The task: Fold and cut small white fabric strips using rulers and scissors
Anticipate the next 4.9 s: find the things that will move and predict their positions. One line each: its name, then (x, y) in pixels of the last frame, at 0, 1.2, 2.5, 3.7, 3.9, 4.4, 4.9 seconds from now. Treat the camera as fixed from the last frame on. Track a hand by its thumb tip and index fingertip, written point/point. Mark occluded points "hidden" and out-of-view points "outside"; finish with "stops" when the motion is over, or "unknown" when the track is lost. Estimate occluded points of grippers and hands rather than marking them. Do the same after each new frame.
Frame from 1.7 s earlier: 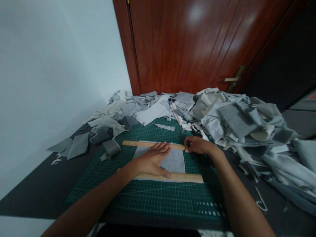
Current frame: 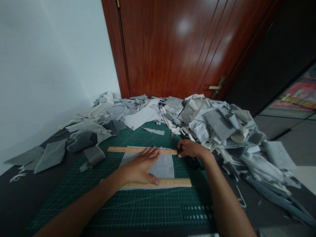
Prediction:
small pink tailor's chalk: hidden (177, 151) (171, 146) stops
right hand: (181, 157)/(178, 150) (177, 152)/(177, 150) (172, 146)/(170, 148) stops

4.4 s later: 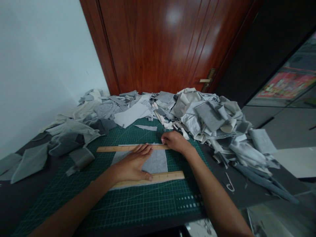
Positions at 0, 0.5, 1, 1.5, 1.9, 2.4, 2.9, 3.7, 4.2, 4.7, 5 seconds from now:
small pink tailor's chalk: (164, 144) (164, 143) (164, 144) (164, 144) (166, 131) (168, 142) (166, 168) stops
right hand: (164, 141)/(163, 143) (164, 141)/(162, 143) (164, 141)/(163, 144) (164, 141)/(163, 143) (166, 132)/(164, 133) (167, 145)/(168, 145) (167, 168)/(166, 170) stops

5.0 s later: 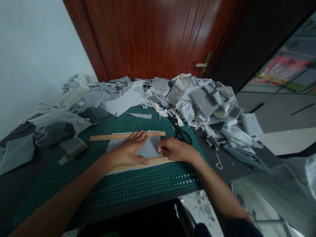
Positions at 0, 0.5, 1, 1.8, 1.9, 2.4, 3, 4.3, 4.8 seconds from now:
small pink tailor's chalk: (161, 152) (162, 153) (162, 152) (174, 121) (174, 120) (170, 124) (166, 129) (159, 134) (159, 135)
right hand: (163, 151)/(161, 155) (163, 152)/(160, 155) (163, 152)/(161, 155) (172, 121)/(172, 120) (174, 119)/(175, 120) (162, 132)/(161, 129) (162, 129)/(161, 125) (160, 135)/(157, 136) (160, 135)/(157, 136)

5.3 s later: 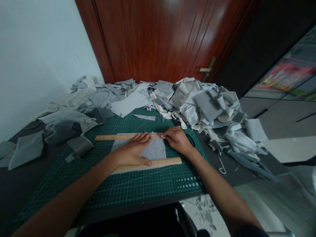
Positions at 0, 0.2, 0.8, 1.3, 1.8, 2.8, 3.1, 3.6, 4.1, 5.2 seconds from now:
small pink tailor's chalk: (162, 136) (162, 136) (163, 136) (163, 136) (165, 134) (163, 136) (162, 136) (180, 121) (171, 128) hidden
right hand: (163, 137)/(162, 138) (163, 137)/(162, 138) (164, 136)/(163, 137) (163, 136)/(162, 139) (166, 134)/(165, 136) (163, 137)/(162, 138) (163, 137)/(162, 139) (179, 120)/(179, 119) (170, 128)/(170, 129) (164, 137)/(161, 135)

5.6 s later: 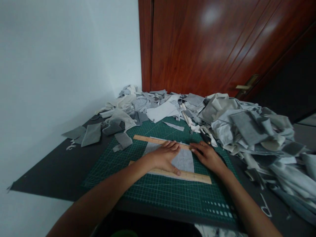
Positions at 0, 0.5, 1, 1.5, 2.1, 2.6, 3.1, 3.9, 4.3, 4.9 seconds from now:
wooden ruler: (163, 142) (162, 143) (163, 142) (163, 143) (163, 141) (174, 130) stops
wooden ruler: (168, 172) (168, 172) (168, 172) (168, 172) (168, 172) (168, 172) (168, 172) (171, 172) (191, 182) (175, 169)
pale grey fabric rectangle: (169, 157) (169, 157) (169, 157) (169, 157) (169, 157) (169, 157) (169, 157) (169, 157) (166, 154) (154, 152)
left hand: (180, 178)/(182, 147) (181, 178)/(181, 148) (181, 178)/(181, 148) (180, 177)/(184, 148) (179, 176)/(180, 163) (179, 175)/(179, 168) (179, 163)/(179, 167) (184, 159)/(180, 163) (180, 144)/(181, 142) (163, 155)/(167, 143)
right hand: (193, 149)/(188, 147) (192, 150)/(186, 149) (191, 151)/(186, 148) (191, 150)/(187, 147) (192, 147)/(192, 148) (199, 141)/(198, 141) (195, 153)/(198, 154) (200, 186)/(203, 185) (215, 223)/(213, 229) (173, 209)/(173, 189)

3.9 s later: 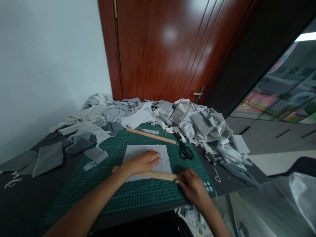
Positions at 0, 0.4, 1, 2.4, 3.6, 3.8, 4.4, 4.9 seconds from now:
wooden ruler: (152, 174) (170, 178) (155, 172) stops
pale grey fabric rectangle: (146, 161) (146, 160) (134, 161) stops
left hand: (161, 160)/(158, 165) (156, 147)/(158, 145) (143, 162)/(146, 150) (152, 159)/(155, 149) (153, 163)/(155, 151) stops
right hand: (177, 179)/(179, 178) (189, 204)/(189, 210) (156, 207)/(155, 190) (147, 217)/(151, 184) (152, 220)/(152, 184) (153, 220)/(152, 184) (152, 225)/(153, 181) (151, 222)/(155, 179)

